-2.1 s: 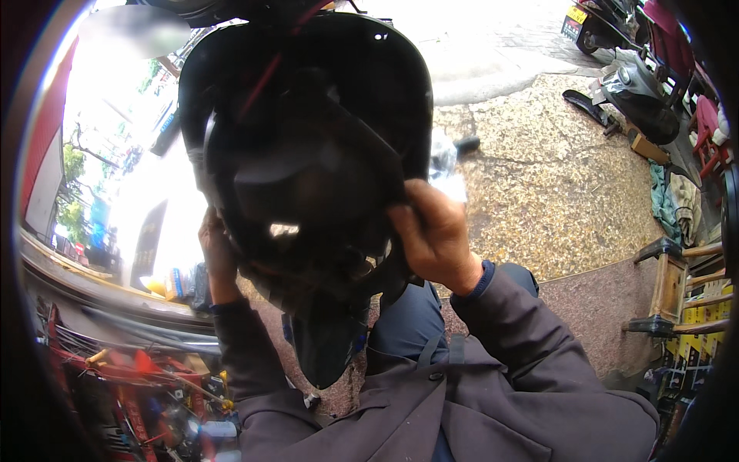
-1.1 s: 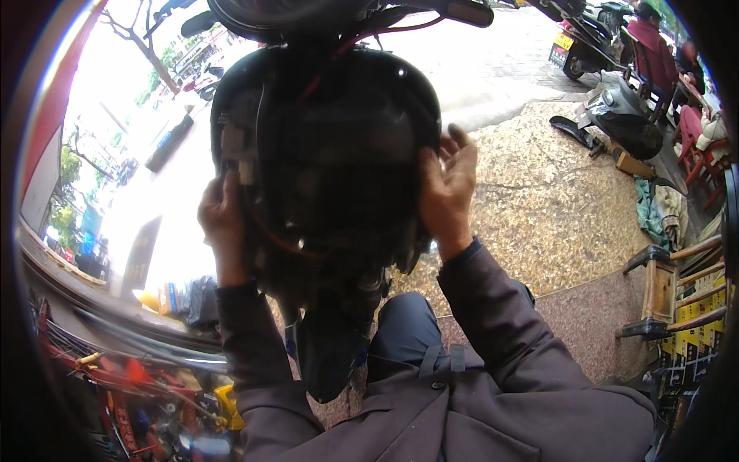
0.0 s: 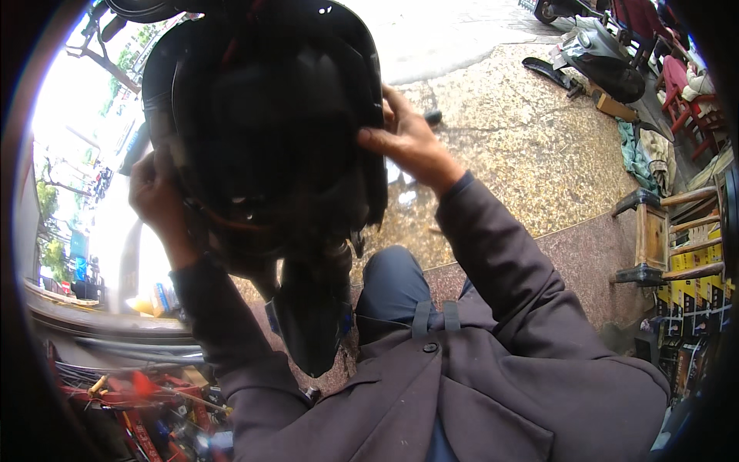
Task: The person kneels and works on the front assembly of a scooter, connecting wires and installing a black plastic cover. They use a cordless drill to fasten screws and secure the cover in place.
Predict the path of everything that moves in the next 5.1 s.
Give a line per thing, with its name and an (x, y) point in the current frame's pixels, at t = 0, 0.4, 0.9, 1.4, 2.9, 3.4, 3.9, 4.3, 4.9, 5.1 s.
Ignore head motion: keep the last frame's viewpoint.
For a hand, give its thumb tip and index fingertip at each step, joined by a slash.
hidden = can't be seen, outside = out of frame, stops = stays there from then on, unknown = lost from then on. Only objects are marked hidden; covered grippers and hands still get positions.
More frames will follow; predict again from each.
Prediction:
black plastic scooter front cover: (268, 127) (265, 126) (265, 132) (263, 128) (251, 125) (258, 125) (254, 126) (263, 121) stops
left hand: (160, 146)/(161, 151) (156, 150)/(156, 154) (158, 156)/(150, 155) (158, 154)/(161, 157) (182, 82)/(171, 67) (175, 87)/(163, 71) (178, 84)/(173, 64) (199, 51)/(199, 27) (207, 44)/(199, 26) (206, 51)/(201, 21)
right hand: (354, 133)/(365, 82) (359, 169)/(359, 97) (360, 178)/(349, 124) (326, 135)/(378, 61) (316, 110)/(358, 28) (310, 119)/outside (314, 111)/(370, 5) (328, 108)/(375, 6) (339, 106)/outside (334, 101)/outside

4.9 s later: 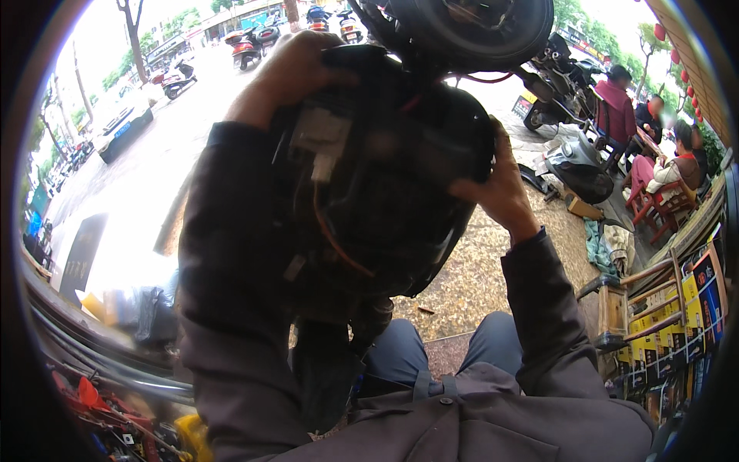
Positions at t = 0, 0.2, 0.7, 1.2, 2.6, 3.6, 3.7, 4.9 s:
black plastic scooter front cover: (379, 176) (378, 177) (354, 183) (352, 195) (350, 209) (368, 173) (366, 172) (363, 179)
left hand: (350, 76)/(341, 53) (343, 82)/(342, 49) (262, 186)/(264, 147) (267, 195)/(271, 184) (260, 263)/(257, 244) (304, 76)/(308, 71) (301, 74)/(307, 71) (282, 124)/(290, 111)
right hand: (448, 187)/(490, 115) (444, 182)/(493, 115) (448, 179)/(491, 114) (468, 171)/(497, 114) (485, 150)/(506, 108) (448, 181)/(491, 117) stops

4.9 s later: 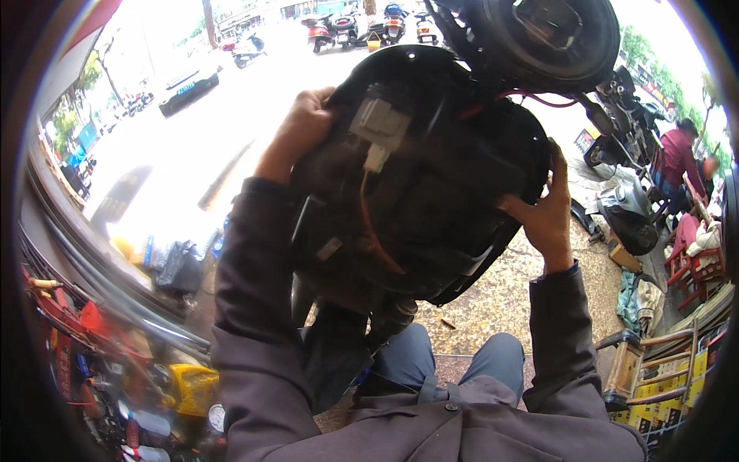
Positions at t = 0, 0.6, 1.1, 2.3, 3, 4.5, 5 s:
black plastic scooter front cover: (416, 179) (413, 179) (414, 179) (439, 183) (444, 179) (434, 190) (428, 182)
scooter handlebar with round headlight: (537, 40) (537, 40) (537, 40) (537, 40) (537, 40) (486, 25) (463, 26)
left hand: (346, 110)/(356, 99) (346, 134)/(358, 120) (335, 133)/(352, 114) (416, 155)/(420, 131) (404, 156)/(412, 131) (389, 153)/(389, 128) (369, 151)/(376, 122)
right hand: (497, 199)/(549, 140) (509, 202)/(560, 140) (507, 199)/(555, 140) (480, 196)/(540, 139) (481, 124)/(517, 109) (666, 108)/(655, 137) (669, 129)/(655, 121)

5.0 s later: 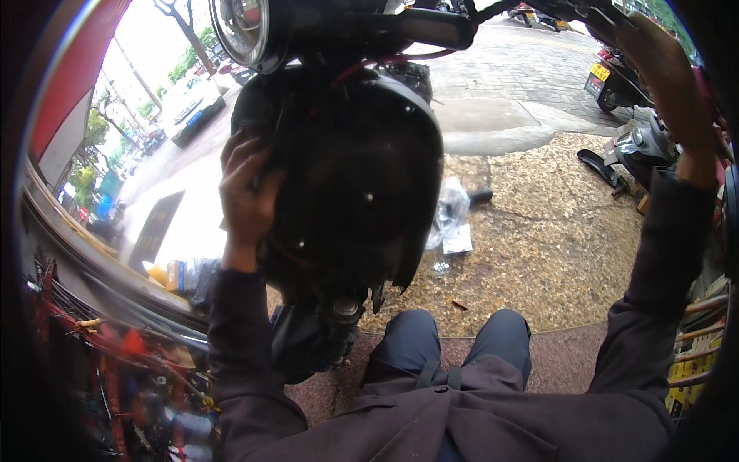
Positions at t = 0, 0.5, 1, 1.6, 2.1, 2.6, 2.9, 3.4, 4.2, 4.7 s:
black plastic scooter front cover: (341, 185) (340, 184) (331, 177) (335, 167) (356, 169) (348, 162) (348, 164) (337, 169) (339, 180) (327, 175)
scooter handlebar with round headlight: (306, 28) (317, 25) (315, 29) (327, 22) (392, 42) (481, 43) (496, 23) (497, 8) (363, 24) (336, 45)
left hand: (275, 174)/(272, 149) (282, 172)/(278, 149) (274, 167)/(270, 145) (282, 174)/(278, 151) (288, 188)/(286, 160) (289, 194)/(289, 162) (293, 189)/(290, 159) (296, 180)/(292, 154) (288, 164)/(281, 144) (275, 155)/(269, 137)
right hand: (635, 34)/(619, 31) (645, 33)/(634, 32) unknown

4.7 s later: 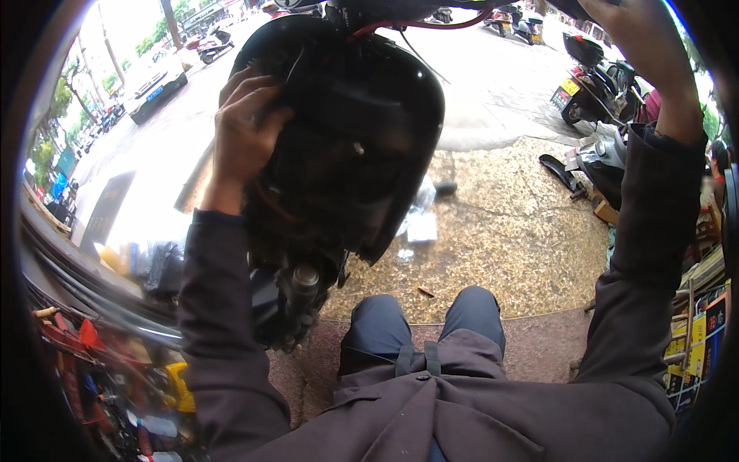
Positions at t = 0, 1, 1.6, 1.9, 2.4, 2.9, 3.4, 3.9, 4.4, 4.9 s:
black plastic scooter front cover: (335, 139) (337, 136) (338, 136) (331, 146) (328, 156) (327, 155) (325, 140) (337, 161) stops
scooter handlebar with round headlight: (387, 9) (343, 4) hidden hidden hidden hidden hidden hidden hidden hidden
left hand: (280, 111)/(278, 89) (328, 67)/(286, 70) (310, 72)/(284, 58) (294, 145)/(283, 127) (335, 220)/(324, 201) (336, 217)/(326, 198) (373, 174)/(366, 144) (344, 137)/(346, 142) (342, 226)/(337, 195) (395, 290)/(394, 280)
right hand: outside (401, 105)/(423, 68) (387, 151)/(440, 72) (394, 147)/(440, 76) (407, 149)/(451, 94) (368, 164)/(376, 155) (386, 178)/(389, 162) (389, 230)/(388, 222) (433, 299)/(432, 297) (487, 276)/(485, 276)

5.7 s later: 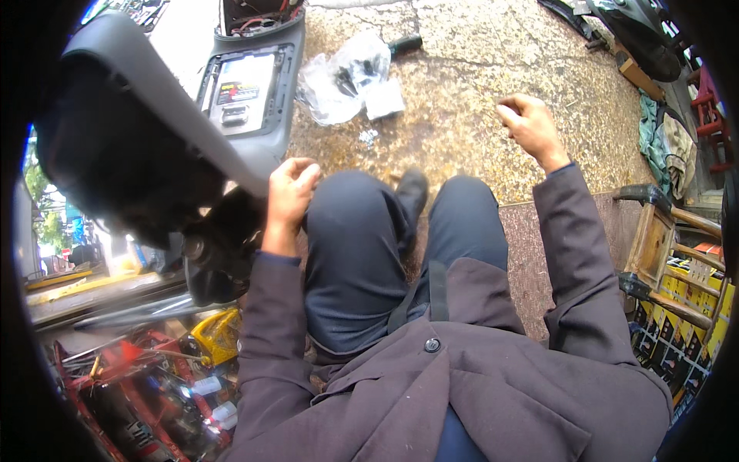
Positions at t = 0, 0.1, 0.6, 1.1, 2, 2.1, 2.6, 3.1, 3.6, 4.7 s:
teal and black cordless drill: (401, 47) (401, 47) (401, 47) (398, 42) (460, 93) (461, 94) (457, 88) (495, 86) (470, 76) (475, 79)
clear plastic bag of parts: (343, 79) (343, 79) (343, 79) (343, 79) (343, 79) (343, 79) (346, 62) (350, 57) (351, 68) (356, 72)
left hand: (317, 166)/(317, 162) (329, 161)/(329, 160) (393, 114)/(389, 115) (417, 56)/(410, 45) (405, 91)/(399, 78) (379, 95)/(361, 83) (380, 87)/(370, 79) (385, 83)/(382, 79) (362, 91)/(357, 94) (367, 79)/(358, 84)
right hand: (499, 111)/(498, 111) (481, 111)/(480, 110) (519, 131)/(519, 130) (527, 158)/(528, 157) (473, 124)/(486, 118) (472, 129)/(487, 117) (478, 108)/(478, 116) (522, 129)/(525, 102) (495, 107)/(504, 92) (496, 110)/(505, 96)

